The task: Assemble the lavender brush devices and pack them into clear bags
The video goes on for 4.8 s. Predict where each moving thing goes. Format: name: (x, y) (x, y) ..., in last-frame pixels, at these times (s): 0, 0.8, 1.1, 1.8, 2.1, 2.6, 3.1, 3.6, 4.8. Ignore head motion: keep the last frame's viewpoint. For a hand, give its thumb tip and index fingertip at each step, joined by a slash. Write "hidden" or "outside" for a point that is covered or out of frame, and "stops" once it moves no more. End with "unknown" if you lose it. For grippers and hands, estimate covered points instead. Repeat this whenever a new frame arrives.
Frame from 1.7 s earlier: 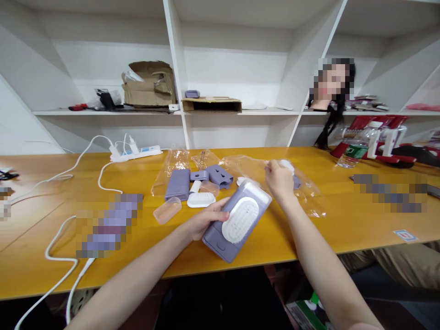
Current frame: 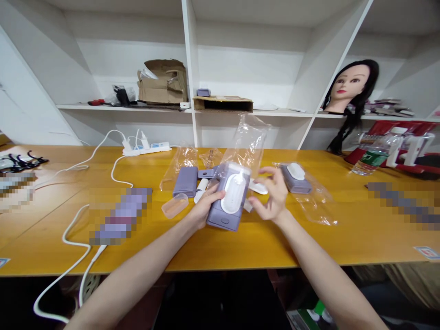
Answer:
lavender brush device with white brush and cap: (230, 197) (238, 185) (231, 174) (221, 165) (231, 173) (278, 171) (274, 180) stops
clear plastic bag: (246, 151) (255, 154) (235, 157) (222, 174) (231, 186) (283, 182) (284, 192) (284, 199) (284, 199)
white roller: (248, 206) (248, 206) (248, 206) (248, 206) (248, 206) (236, 207) (224, 209) (211, 210) (240, 206)
left hand: (228, 191)/(231, 184) (233, 202)/(229, 176) (234, 201)/(217, 166) (216, 184)/(207, 178) (230, 196)/(224, 186) (245, 246)/(248, 227) (243, 229)/(242, 228) (207, 179)/(217, 181) (197, 181)/(182, 169)
right hand: (250, 186)/(253, 179) (252, 168)/(247, 168) (236, 184)/(235, 177) (234, 178)/(227, 179) (238, 183)/(237, 179) (290, 173)/(286, 171) (284, 178)/(285, 180) (208, 219)/(209, 197) (236, 192)/(242, 191)

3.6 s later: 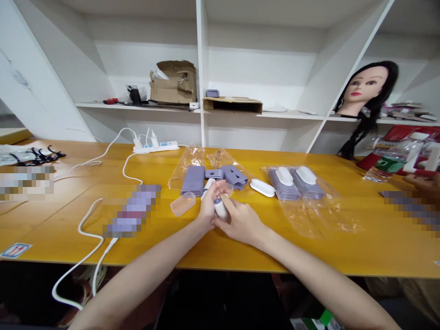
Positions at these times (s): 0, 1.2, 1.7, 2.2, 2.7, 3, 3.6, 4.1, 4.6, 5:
lavender device body: (193, 180) (196, 176) (196, 176) (209, 176) (229, 176) (252, 185) (262, 189) (256, 193) (215, 160) (207, 165)
white roller: (221, 210) (249, 208) (251, 208) (251, 208) (251, 208) (251, 208) (251, 208) (251, 208) (251, 208) (245, 203)
left hand: (215, 180)/(225, 181) (205, 181)/(190, 169) (202, 183)/(188, 170) unknown
right hand: (216, 219)/(217, 197) (244, 194)/(249, 193) (244, 193)/(246, 192) (246, 191)/(245, 189) (247, 175)/(250, 162) (256, 175)/(255, 163) (273, 172)/(255, 164) (267, 179)/(249, 169) (254, 174)/(249, 172) (243, 209)/(241, 199)

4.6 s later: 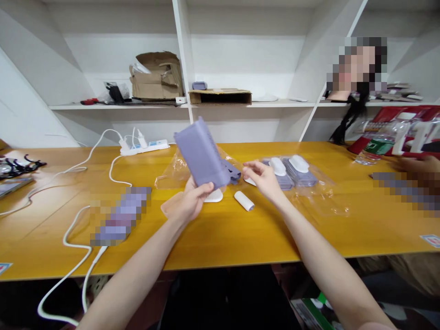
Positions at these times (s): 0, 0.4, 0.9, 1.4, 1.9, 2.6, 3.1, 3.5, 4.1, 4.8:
lavender device body: (202, 156) (195, 161) (191, 165) (196, 169) (191, 172) (201, 178) (207, 182) (215, 189) (214, 194) (217, 195)
white oval brush head: (214, 195) (214, 195) (214, 195) (206, 203) (214, 194) (230, 174) (219, 181) (223, 184) (218, 188) (221, 185)
left hand: (216, 185)/(210, 169) (207, 173)/(202, 167) (195, 168)/(193, 164) (188, 166)/(198, 165) (187, 167)/(202, 163) (189, 169)/(206, 165) (203, 178)/(210, 170) (207, 177)/(217, 172) (203, 177)/(219, 175) (210, 179)/(221, 175)
right hand: (246, 167)/(241, 165) (238, 204)/(236, 193) (220, 200)/(217, 187) (214, 208)/(206, 195) (222, 202)/(212, 184) (235, 179)/(233, 169) (219, 192)/(224, 168) (222, 192)/(228, 166) (219, 198)/(229, 168) (224, 187)/(229, 161)

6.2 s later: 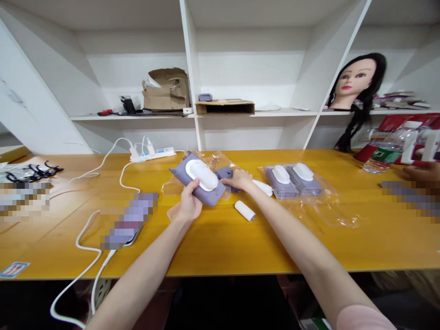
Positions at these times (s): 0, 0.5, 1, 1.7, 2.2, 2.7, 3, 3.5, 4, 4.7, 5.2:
lavender device body: (199, 181) (217, 197) (205, 189) (186, 175) (189, 176) (201, 188) (223, 205) (225, 208) (223, 208) (224, 208) (220, 207)
white oval brush head: (201, 174) (217, 190) (199, 183) (170, 172) (174, 171) (194, 181) (226, 214) (226, 217) (225, 216) (226, 214) (213, 204)
white roller: (204, 189) (204, 189) (204, 189) (204, 189) (218, 182) (237, 173) (250, 165) (249, 175) (243, 179) (235, 179) (248, 170)
lavender perforated shell: (227, 175) (238, 156) (240, 173) (223, 174) (230, 175) stops
left hand: (199, 178)/(198, 171) (210, 183)/(222, 183) unknown
right hand: (220, 181)/(231, 174) (240, 156)/(244, 150) (235, 167)/(240, 167) (221, 175)/(226, 171) (211, 190)/(204, 188) (213, 175)/(208, 173) (255, 156)/(250, 150) (249, 168)/(243, 160) (245, 173)/(239, 164) (239, 179)/(229, 171) (251, 161)/(240, 154)

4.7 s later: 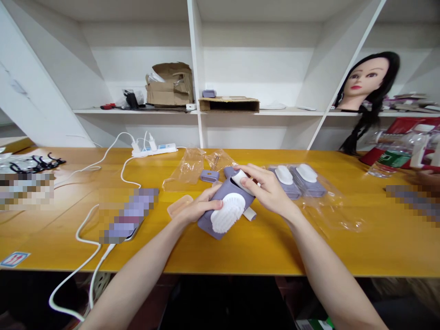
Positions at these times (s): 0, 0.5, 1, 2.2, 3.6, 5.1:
white oval brush head: (228, 213) (215, 203) (220, 208) (228, 214) (222, 208) (219, 203)
white roller: (240, 178) (253, 170) (238, 167) (232, 178) (230, 175) (230, 175)
left hand: (223, 203)/(231, 186) (212, 194)/(231, 190) (214, 198)/(231, 189) (222, 203)/(230, 195) (219, 188)/(235, 194) (217, 184)/(234, 192)
right hand: (242, 178)/(232, 169) (256, 160)/(245, 152) (236, 160)/(230, 165) (231, 171)/(223, 175) (224, 177)/(221, 178) (237, 161)/(220, 167)

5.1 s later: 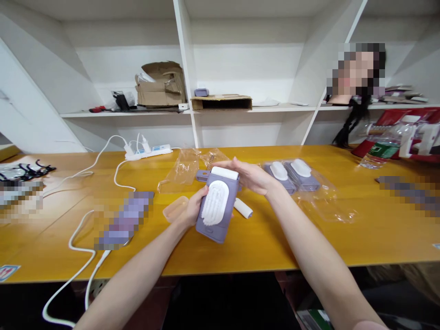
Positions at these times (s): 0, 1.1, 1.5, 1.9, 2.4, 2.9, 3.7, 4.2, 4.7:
lavender device body: (217, 207) (221, 202) (210, 192) (211, 193) (215, 202) (213, 195) (198, 183) (217, 204) (218, 204)
white oval brush head: (214, 203) (229, 212) (209, 184) (210, 186) (231, 213) (227, 206) (194, 177) (219, 202) (219, 202)
white roller: (224, 173) (237, 181) (207, 163) (209, 163) (232, 192) (228, 183) (186, 154) (226, 172) (228, 173)
left hand: (211, 183)/(229, 190) (227, 197)/(229, 186) (201, 174)/(216, 177) (203, 175)/(217, 178) (223, 213)/(220, 188) (220, 203)/(216, 183) (181, 169)/(201, 164) (215, 186)/(222, 188) (216, 186)/(221, 187)
right hand: (230, 159)/(213, 166) (233, 168)/(218, 171) (239, 178)/(236, 181) (237, 193)/(238, 194) (238, 183)/(239, 177) (230, 177)/(237, 172) (217, 188)/(215, 183) (230, 168)/(222, 165) (235, 163)/(229, 158)

